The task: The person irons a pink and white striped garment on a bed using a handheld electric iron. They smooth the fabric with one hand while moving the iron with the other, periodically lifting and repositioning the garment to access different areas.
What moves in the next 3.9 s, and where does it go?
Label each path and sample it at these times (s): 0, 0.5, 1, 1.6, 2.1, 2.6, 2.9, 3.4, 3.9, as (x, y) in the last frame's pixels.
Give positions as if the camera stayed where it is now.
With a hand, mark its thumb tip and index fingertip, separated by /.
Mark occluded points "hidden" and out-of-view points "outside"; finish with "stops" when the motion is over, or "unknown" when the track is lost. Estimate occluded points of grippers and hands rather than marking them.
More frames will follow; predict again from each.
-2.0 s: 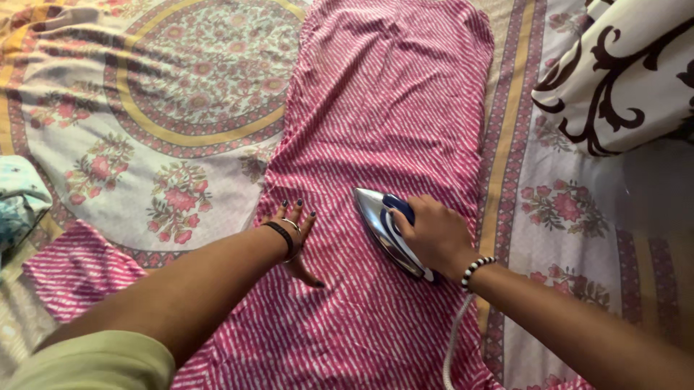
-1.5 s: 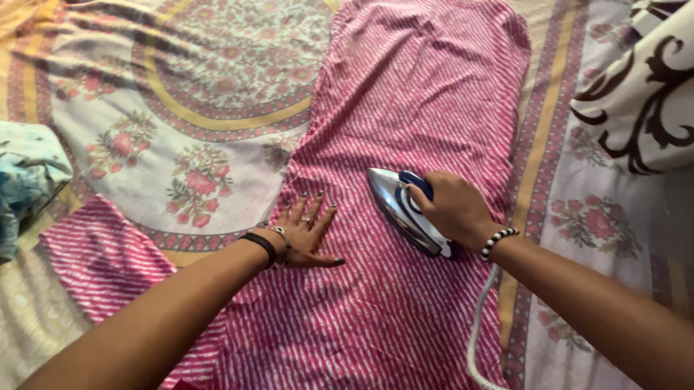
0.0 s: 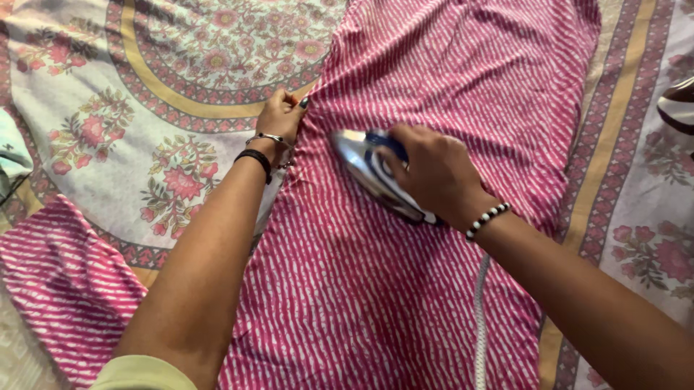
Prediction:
blue and silver electric iron: (382, 175) (349, 196) (357, 162) (385, 139) (433, 209) (517, 151) (511, 195) (518, 254) (565, 189)
pink and white striped garment: (423, 195) (420, 201) (420, 196) (416, 203) (415, 201) (438, 204) (438, 220) stops
left hand: (302, 108)/(295, 109) (308, 107)/(297, 98) (307, 103)/(297, 94) (304, 104)/(292, 94) (303, 103)/(288, 95) (321, 121)/(310, 109) (368, 136)/(337, 103) (428, 262)/(402, 190) (426, 256)/(403, 188)
right hand: (381, 152)/(398, 148) (350, 192)/(353, 170) (352, 141)/(360, 137) (388, 106)/(409, 109) (443, 195)/(446, 181) (528, 121)/(532, 98) (520, 173)/(516, 136) (516, 287)/(502, 240) (561, 208)/(567, 157)

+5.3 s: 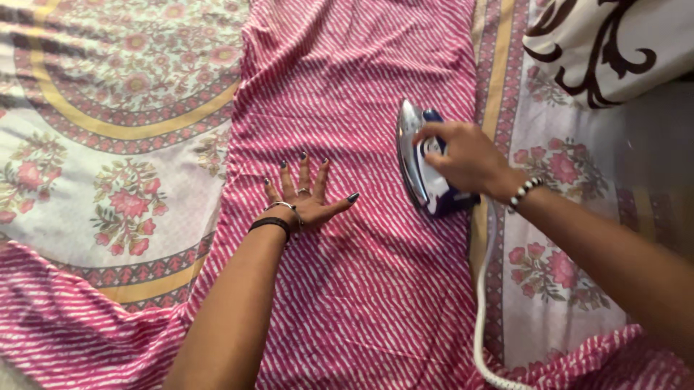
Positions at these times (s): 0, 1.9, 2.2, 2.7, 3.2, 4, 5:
blue and silver electric iron: (427, 158) (337, 116) (334, 205) (339, 179) (288, 226) (288, 190) (405, 238)
pink and white striped garment: (349, 190) (349, 190) (349, 190) (354, 187) (352, 189) (353, 187) (353, 209)
left hand: (351, 205)/(325, 165) (252, 179)/(293, 156) (212, 141)/(260, 158) (223, 251)/(221, 251) (219, 266)/(209, 261) (219, 268)/(206, 263) (225, 296)/(208, 269)
right hand: (428, 155)/(415, 142) (333, 89)/(342, 71) (335, 194)/(325, 170) (332, 159)/(347, 152) (277, 210)/(292, 199) (275, 170)/(294, 165) (402, 222)/(418, 213)

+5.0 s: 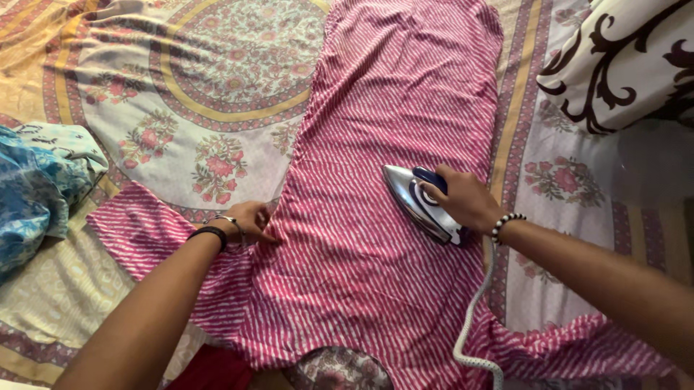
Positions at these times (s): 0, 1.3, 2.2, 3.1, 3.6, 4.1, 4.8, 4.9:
blue and silver electric iron: (424, 204) (341, 288) (422, 336) (482, 250) (483, 272) (492, 246) (538, 236) (542, 237)
pink and white striped garment: (385, 184) (398, 173) (415, 206) stops
left hand: (275, 244)/(264, 224) (265, 241)/(266, 233) (278, 254)/(286, 241) (282, 255)/(283, 239) (279, 254)/(295, 228) (269, 262)/(287, 240) (273, 260)/(294, 236) (285, 255)/(301, 224)
right hand: (423, 189)/(437, 187) (340, 289)/(347, 270) (431, 347)/(433, 324) (481, 238)/(480, 225) (488, 262)/(495, 259) (495, 228)/(496, 225) (532, 214)/(554, 218) (540, 220)/(559, 223)

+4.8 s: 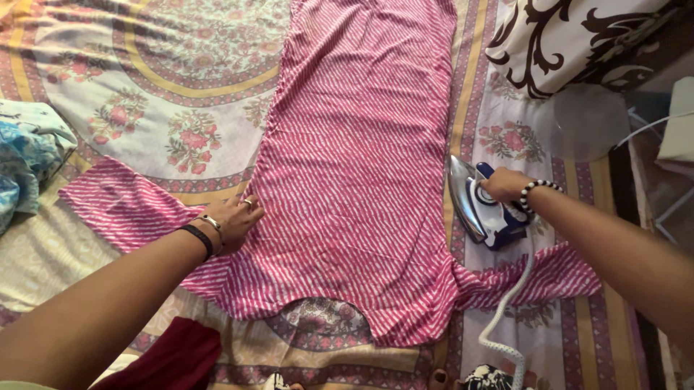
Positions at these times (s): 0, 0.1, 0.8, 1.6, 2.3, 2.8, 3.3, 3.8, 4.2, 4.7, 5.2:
pink and white striped garment: (355, 146) (355, 146) (349, 144) (347, 112) (340, 101) (344, 97) (341, 123) (330, 179) (326, 189) (337, 164) (321, 206)
left hand: (238, 233)/(258, 211) (249, 228)/(263, 199) (257, 172)/(237, 150) (279, 84)/(264, 80) (249, 38)/(253, 40) (243, 14)/(238, 24) outside (144, 127)/(156, 132) (166, 160)/(172, 180) (143, 35)/(166, 38) (161, 228)/(170, 234)
right hand: (477, 184)/(498, 187) (484, 188)/(501, 191) (432, 140)/(448, 127) (433, 78)/(427, 85) (452, 34)/(447, 32) outside (510, 19)/(507, 18) (474, 169)/(463, 169) (468, 189)/(459, 193) (516, 67)/(511, 62) (461, 255)/(458, 264)

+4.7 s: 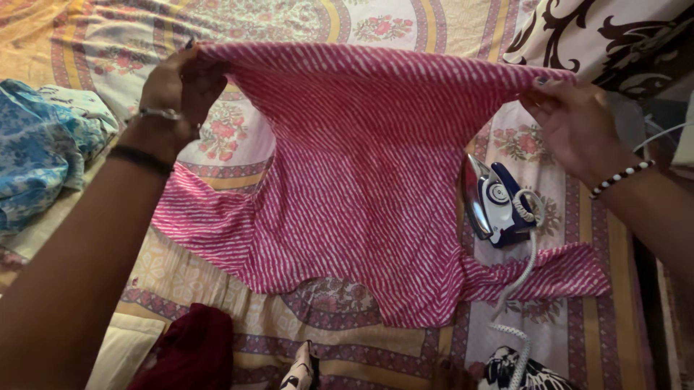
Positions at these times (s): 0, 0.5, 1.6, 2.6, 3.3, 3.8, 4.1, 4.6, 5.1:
blue and silver electric iron: (496, 203) (496, 203) (496, 203) (376, 262) (319, 251) (310, 208) (308, 256) (303, 238) (305, 238)
pink and white striped garment: (363, 173) (345, 210) (350, 210) stops
left hand: (191, 48)/(211, 51) (198, 223)/(204, 229) (268, 241)/(249, 206) (301, 273)/(291, 228) (263, 275)/(240, 223) (259, 285)/(236, 225) (257, 288)/(236, 226) (254, 289)/(237, 227) (217, 260)/(213, 253)
right hand: (544, 83)/(538, 77) (479, 264)/(475, 272) (497, 216)/(516, 177) (383, 257)/(380, 245) (326, 244)/(313, 223) (306, 196)/(306, 172) (313, 253)/(297, 234) (302, 234)/(301, 213) (300, 227)/(319, 222)

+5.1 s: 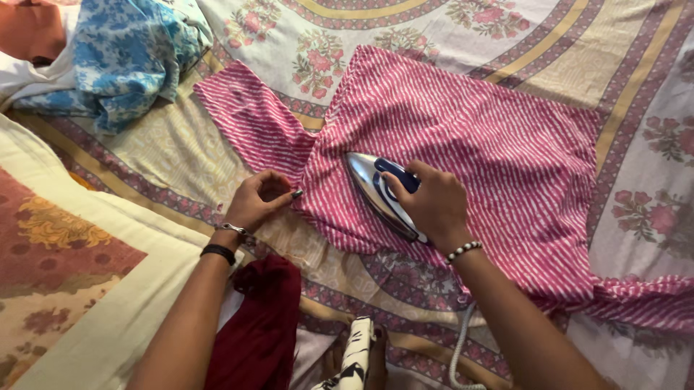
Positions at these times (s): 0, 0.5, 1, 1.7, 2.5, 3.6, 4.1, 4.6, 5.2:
blue and silver electric iron: (387, 196) (381, 197) (381, 207) (365, 206) (361, 196) (376, 223) (395, 220) (405, 228) (484, 232)
pink and white striped garment: (452, 173) (449, 174) (452, 174) (452, 175) (462, 181) (469, 193) (479, 189) stops
left hand: (291, 197)/(287, 188) (290, 203)/(293, 197) (297, 200)/(296, 197) (287, 196)/(287, 197) (288, 182)/(288, 210) (303, 218)/(288, 213) (314, 216)/(302, 186) (372, 191)/(387, 162) (379, 188)/(362, 153)
right hand: (385, 183)/(406, 180) (380, 187)/(396, 180) (381, 193)/(396, 189) (367, 198)/(381, 194) (360, 184)/(378, 182) (377, 212)/(396, 210) (392, 209)/(392, 200) (394, 214)/(384, 215) (499, 207)/(493, 213)

